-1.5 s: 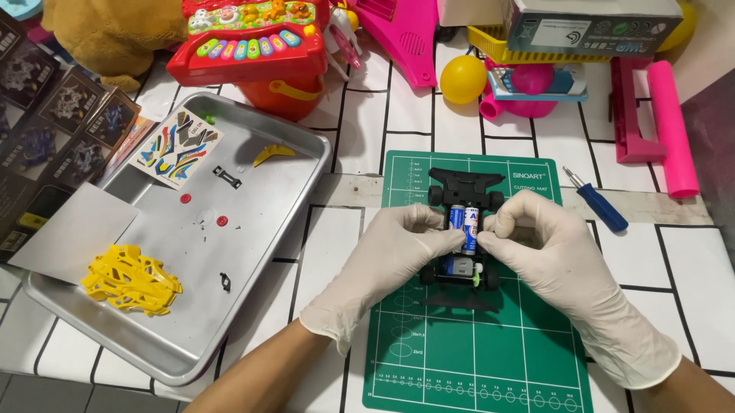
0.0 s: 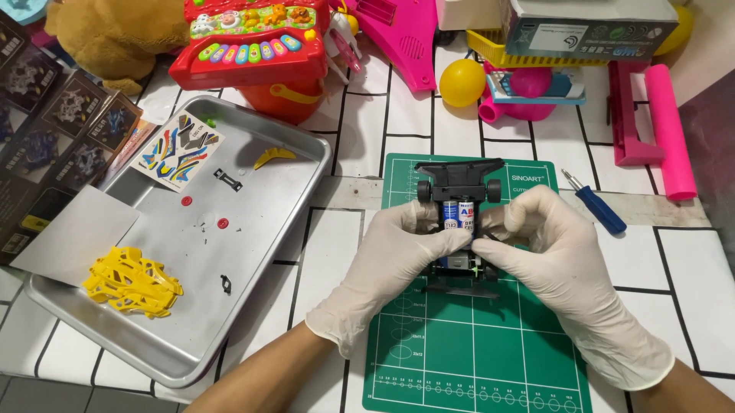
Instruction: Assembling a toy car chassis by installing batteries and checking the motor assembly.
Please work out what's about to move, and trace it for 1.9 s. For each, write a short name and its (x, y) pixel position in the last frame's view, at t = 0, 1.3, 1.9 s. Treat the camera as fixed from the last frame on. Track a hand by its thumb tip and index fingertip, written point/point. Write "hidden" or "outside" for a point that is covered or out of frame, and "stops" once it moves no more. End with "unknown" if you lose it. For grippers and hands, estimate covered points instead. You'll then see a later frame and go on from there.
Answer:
black toy car chassis with batteries: (459, 229) (476, 250) (477, 252)
left hand: (469, 236)/(464, 217) (487, 264)/(484, 250) (487, 258)/(486, 247)
right hand: (478, 248)/(512, 230) (491, 221)/(491, 201) (500, 213)/(490, 193)

